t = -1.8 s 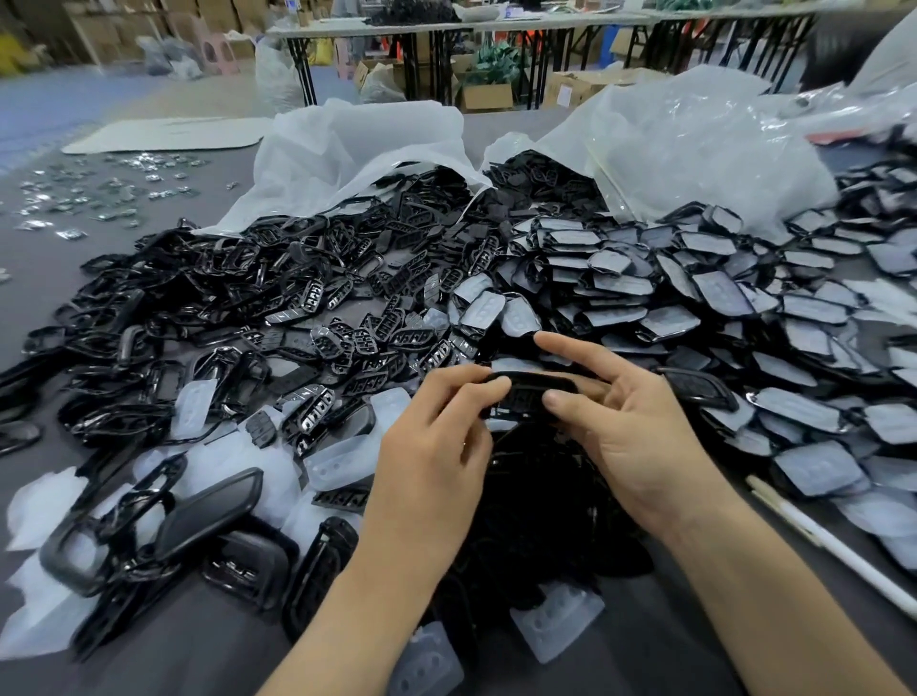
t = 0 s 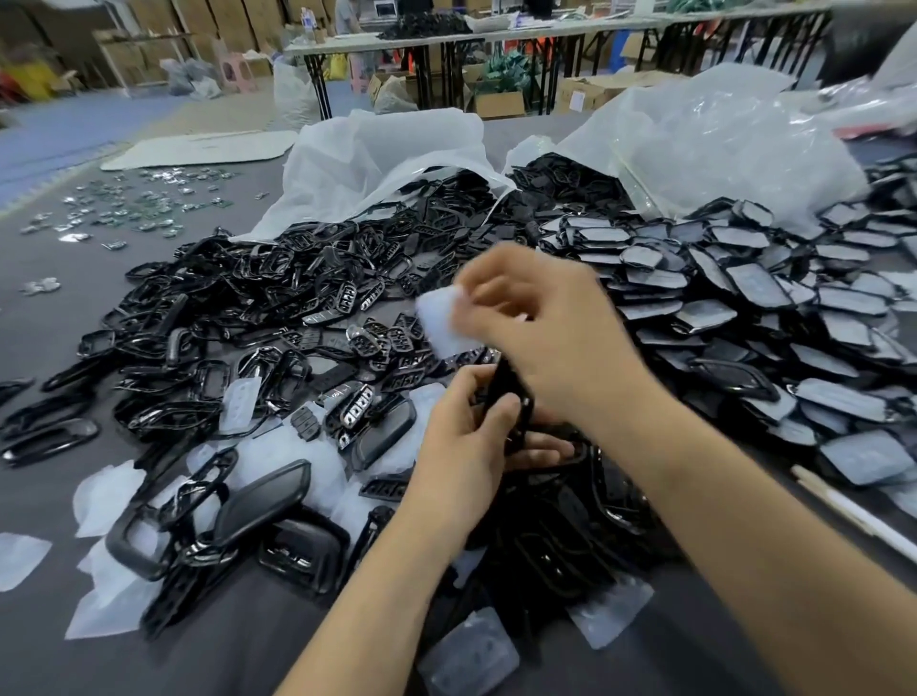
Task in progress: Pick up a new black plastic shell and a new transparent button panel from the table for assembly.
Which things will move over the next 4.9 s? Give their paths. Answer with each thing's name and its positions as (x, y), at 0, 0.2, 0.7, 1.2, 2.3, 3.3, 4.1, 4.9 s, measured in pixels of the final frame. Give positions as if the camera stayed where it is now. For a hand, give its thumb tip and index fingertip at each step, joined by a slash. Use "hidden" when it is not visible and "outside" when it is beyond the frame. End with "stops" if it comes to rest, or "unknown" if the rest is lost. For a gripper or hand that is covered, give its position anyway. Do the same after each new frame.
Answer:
black car key shell with buttons: (507, 402) (492, 393) (494, 401) (496, 397) (521, 418) (527, 431) (523, 431) (540, 417)
transparent button panel: (446, 321) (555, 348) (559, 372) (573, 367) (546, 413) (550, 392) (531, 411) (538, 404)
left hand: (502, 398)/(514, 381) (494, 386)/(513, 369) (497, 439)/(522, 374) (504, 441)/(524, 373) (529, 399)/(543, 356) (544, 404)/(540, 411) (517, 423)/(545, 377) (540, 419)/(564, 375)
right hand: (449, 314)/(456, 306) (555, 351)/(563, 334) (573, 363)/(566, 341) (582, 350)/(592, 336) (543, 393)/(540, 377) (556, 390)/(565, 366) (542, 397)/(549, 392) (551, 391)/(557, 383)

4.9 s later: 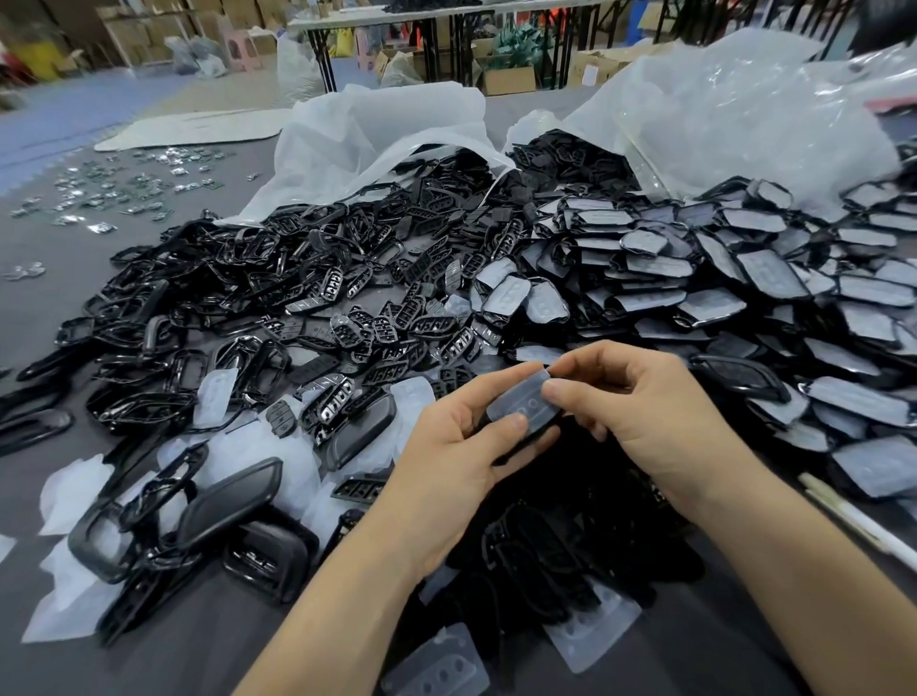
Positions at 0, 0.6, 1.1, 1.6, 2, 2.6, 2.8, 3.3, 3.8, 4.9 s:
black car key shell with buttons: (526, 416) (526, 414) (524, 421) (527, 422) (525, 421) (525, 421) (527, 419) (527, 427) (524, 410) (537, 401)
transparent button panel: (523, 402) (520, 401) (519, 407) (523, 411) (522, 411) (521, 412) (523, 411) (532, 429) (527, 406) (540, 398)
left hand: (526, 418)/(552, 371) (531, 411)/(543, 409) (536, 420)/(542, 415) (537, 418)/(544, 416) (534, 417)/(542, 418) (538, 423)/(540, 430) (536, 421)/(538, 430) (527, 403)/(530, 429) (510, 391)/(537, 397) (530, 420)/(553, 409)
right hand: (539, 388)/(545, 380) (534, 394)/(530, 397) (532, 397)/(529, 402) (534, 391)/(530, 398) (539, 392)/(532, 404) (531, 399)/(528, 410) (532, 397)/(530, 406) (529, 394)/(531, 409) (533, 371)/(538, 389) (553, 360)/(553, 376)

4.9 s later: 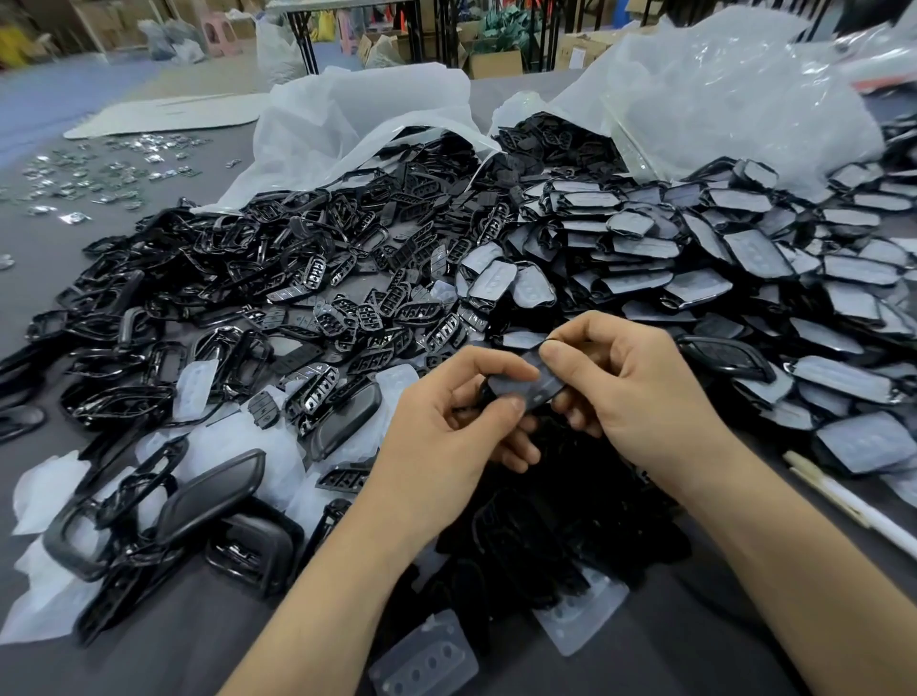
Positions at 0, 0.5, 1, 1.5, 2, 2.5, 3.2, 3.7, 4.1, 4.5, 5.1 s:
black car key shell with buttons: (524, 385) (530, 384) (549, 386) (533, 371) (538, 368) (537, 361) (535, 357) stops
transparent button panel: (527, 382) (530, 381) (550, 387) hidden hidden hidden hidden hidden hidden hidden hidden
left hand: (518, 404)/(540, 392) (512, 397)/(511, 361) (558, 414)/(554, 353) (525, 389)/(544, 357) (521, 393)/(553, 354) (515, 377)/(554, 345) (510, 379)/(530, 371) (506, 379)/(523, 364) (509, 375)/(532, 352) (511, 377)/(544, 358) (504, 374)/(524, 358)
right hand: (540, 343)/(540, 359) (541, 347)/(542, 349) (549, 346)/(552, 352) (573, 345)/(564, 368) (578, 330)/(558, 352) (585, 312)/(536, 326) (570, 322)/(548, 342) (570, 324)/(547, 339) (573, 320)/(541, 332) (574, 322)/(553, 340) (574, 322)/(547, 338)

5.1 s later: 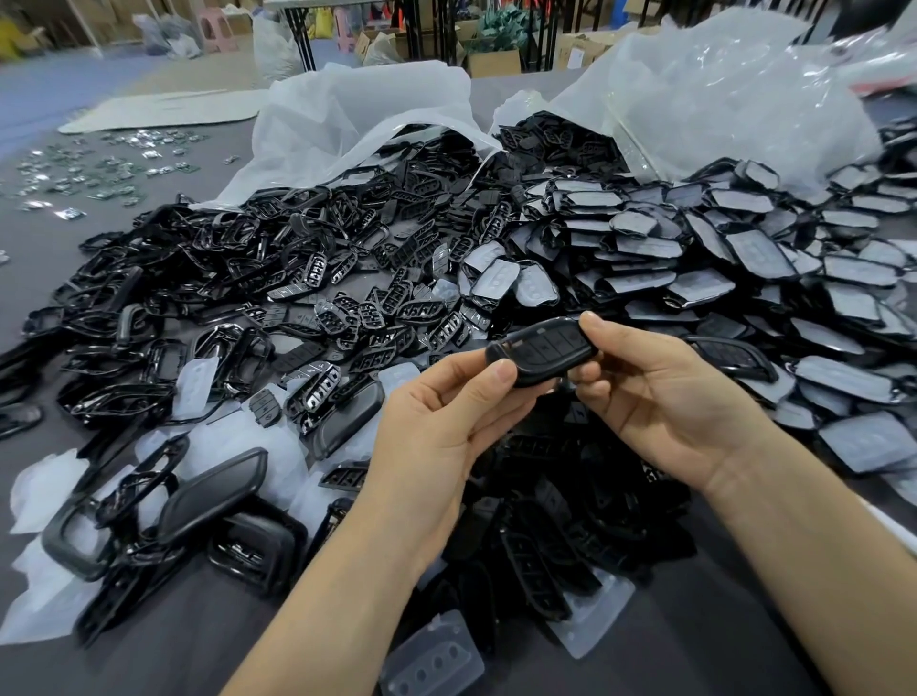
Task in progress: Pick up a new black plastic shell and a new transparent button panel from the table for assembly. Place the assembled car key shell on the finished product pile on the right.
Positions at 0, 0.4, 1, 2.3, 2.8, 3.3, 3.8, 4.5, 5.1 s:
black car key shell with buttons: (542, 350) (551, 349) (557, 353) (558, 353) (558, 353) (529, 342) (553, 337) (581, 356) (587, 374)
transparent button panel: hidden hidden hidden hidden hidden hidden hidden (580, 355) (587, 376)
left hand: (511, 373)/(530, 358) (522, 372)/(537, 354) (539, 383)/(538, 367) (547, 390)/(548, 372) (547, 382)/(551, 362) (487, 371)/(517, 344) (535, 367)/(514, 342) (557, 408)/(571, 381) (565, 426)/(579, 415)
right hand: (580, 322)/(552, 338) (586, 313)/(564, 329) (593, 308)/(577, 330) (583, 316)/(567, 336) (583, 312)/(555, 336) (567, 316)/(544, 335) (563, 306)/(544, 328) (588, 320)/(554, 309) (565, 349)/(566, 346)

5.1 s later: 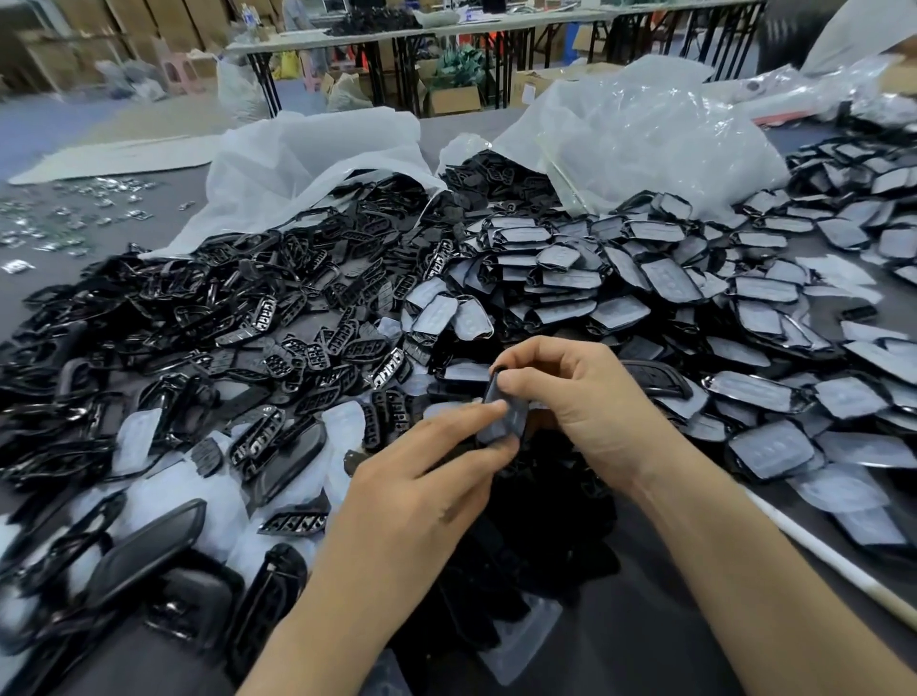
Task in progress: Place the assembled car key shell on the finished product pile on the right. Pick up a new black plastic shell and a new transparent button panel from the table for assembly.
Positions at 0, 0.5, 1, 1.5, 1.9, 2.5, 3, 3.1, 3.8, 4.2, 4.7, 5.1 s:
black car key shell with buttons: (503, 406) (580, 401) (658, 396) (724, 392) stops
transparent button panel: (503, 408) (579, 401) (658, 395) (725, 389) stops
black key shell frame: hidden hidden hidden hidden hidden hidden (231, 382) (230, 394) (389, 385) (387, 395) (382, 393) (394, 389)
black button insert: hidden hidden hidden hidden (329, 397) (393, 362) (413, 373) (411, 375) (419, 366) (409, 386) (412, 380) (441, 364)
left hand: (489, 456)/(504, 444) (468, 425)/(480, 340) (325, 432)/(330, 400) (282, 426)/(290, 349) (303, 382)/(309, 321) (307, 396)/(310, 346) (213, 389)/(228, 359) (218, 387)/(230, 371) (356, 383)/(383, 359) (362, 383)/(389, 364) (387, 392)/(390, 385) (396, 393)/(403, 379)
right hand: (493, 381)/(491, 378) (569, 371)/(562, 364) (682, 346)/(675, 335) (340, 434)/(311, 388) (331, 404)/(324, 374) (401, 366)/(411, 385) (402, 387)/(425, 381) (406, 387)/(418, 365) (432, 379)/(427, 374) (415, 402)/(408, 389) (427, 383)/(435, 372) (460, 360)/(460, 362)

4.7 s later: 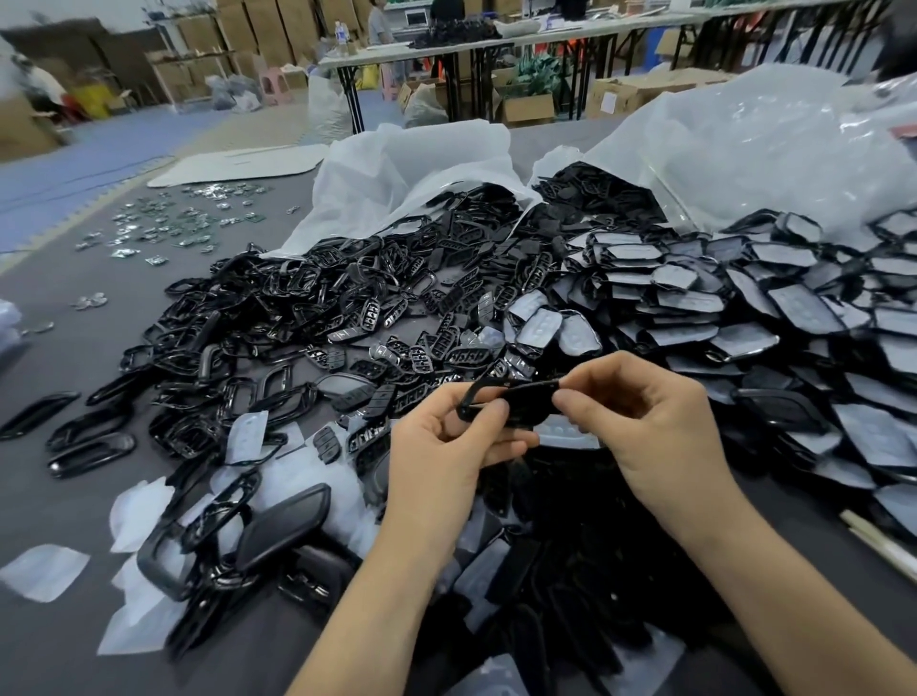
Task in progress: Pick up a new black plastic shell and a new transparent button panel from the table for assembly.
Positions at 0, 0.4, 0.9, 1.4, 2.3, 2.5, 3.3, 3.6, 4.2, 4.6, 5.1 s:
black key shell frame: (499, 403) (511, 400) (514, 395) (523, 384) (542, 390) (541, 388) (519, 386) (523, 387) (531, 389) (546, 392) (551, 397)
black button insert: (533, 393) (562, 380) (597, 350) (576, 387) (562, 400) (557, 401) (550, 397) (555, 397) (562, 395) (558, 395) (555, 399)
left hand: (503, 402)/(508, 396) (512, 404)/(521, 391) (500, 405)/(515, 377) (502, 402)/(524, 370) (523, 412)/(537, 360) (523, 415)/(538, 361) (495, 404)/(516, 368) (498, 402)/(520, 370) (511, 407)/(526, 374) (527, 415)/(546, 377) (537, 427)/(552, 371)
right hand: (546, 397)/(558, 388) (579, 377)/(585, 380) (608, 362)/(613, 360) (598, 379)/(596, 374) (558, 396)/(557, 342) (555, 402)/(558, 346) (552, 402)/(541, 368) (555, 403)/(548, 371) (566, 397)/(555, 374) (562, 397)/(556, 378) (553, 398)/(539, 386)

